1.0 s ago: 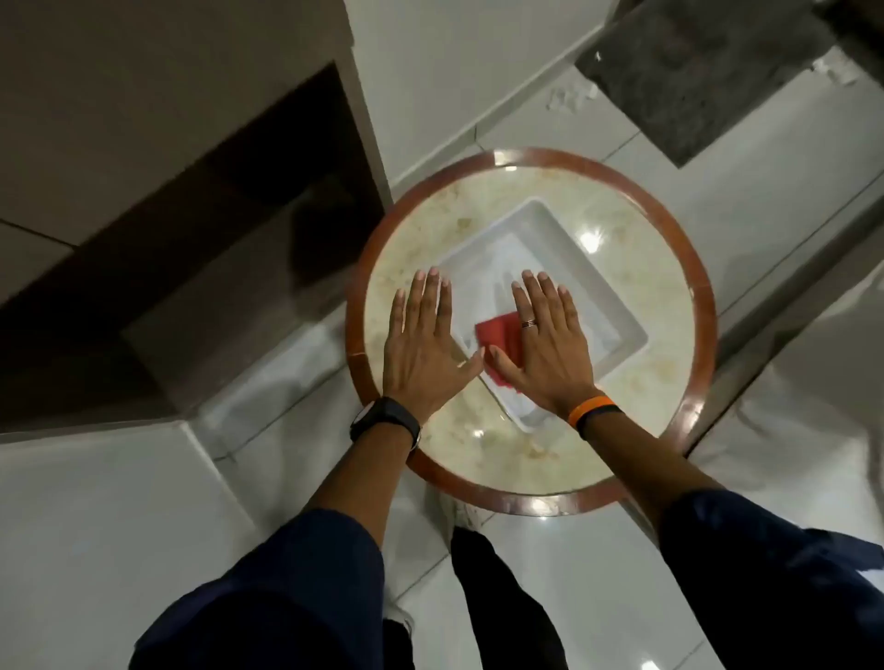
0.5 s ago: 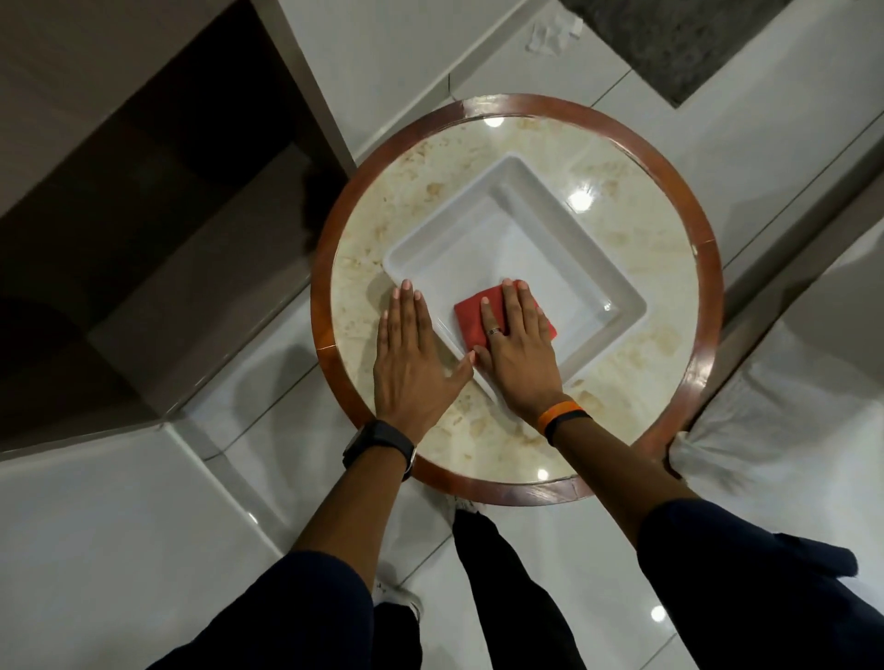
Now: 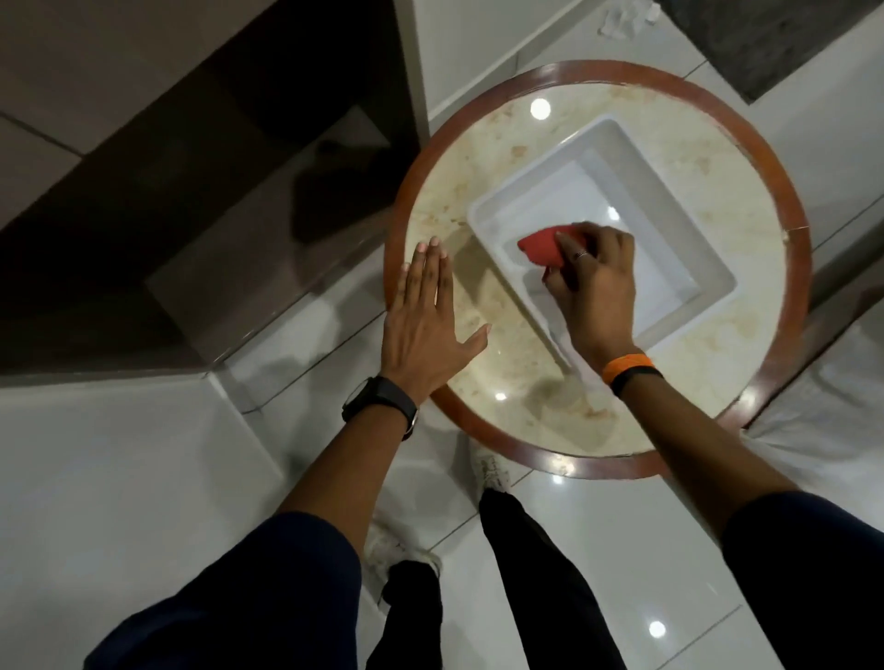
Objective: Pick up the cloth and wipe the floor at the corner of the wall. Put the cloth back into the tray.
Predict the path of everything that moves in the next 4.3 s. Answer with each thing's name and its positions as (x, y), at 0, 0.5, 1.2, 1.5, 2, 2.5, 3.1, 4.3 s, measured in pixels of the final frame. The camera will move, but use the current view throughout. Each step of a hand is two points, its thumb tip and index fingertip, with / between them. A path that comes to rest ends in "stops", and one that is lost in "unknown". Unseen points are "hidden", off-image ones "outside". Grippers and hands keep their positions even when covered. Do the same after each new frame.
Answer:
red cloth: (555, 247) (303, 394) (267, 445) (268, 445) (289, 474) (315, 505) (326, 544) (602, 269)
left hand: (486, 321)/(435, 250) (283, 454)/(237, 403) (265, 473)/(248, 431) (262, 473)/(244, 433) (269, 478)/(251, 436) (286, 507)/(272, 462) (287, 532)/(272, 482) (556, 318)/(513, 242)
right hand: (563, 269)/(573, 237) (300, 423)/(307, 390) (271, 442)/(275, 429) (263, 447)/(267, 435) (284, 473)/(288, 468) (309, 495)/(311, 495) (325, 525)/(321, 548) (624, 298)/(632, 279)

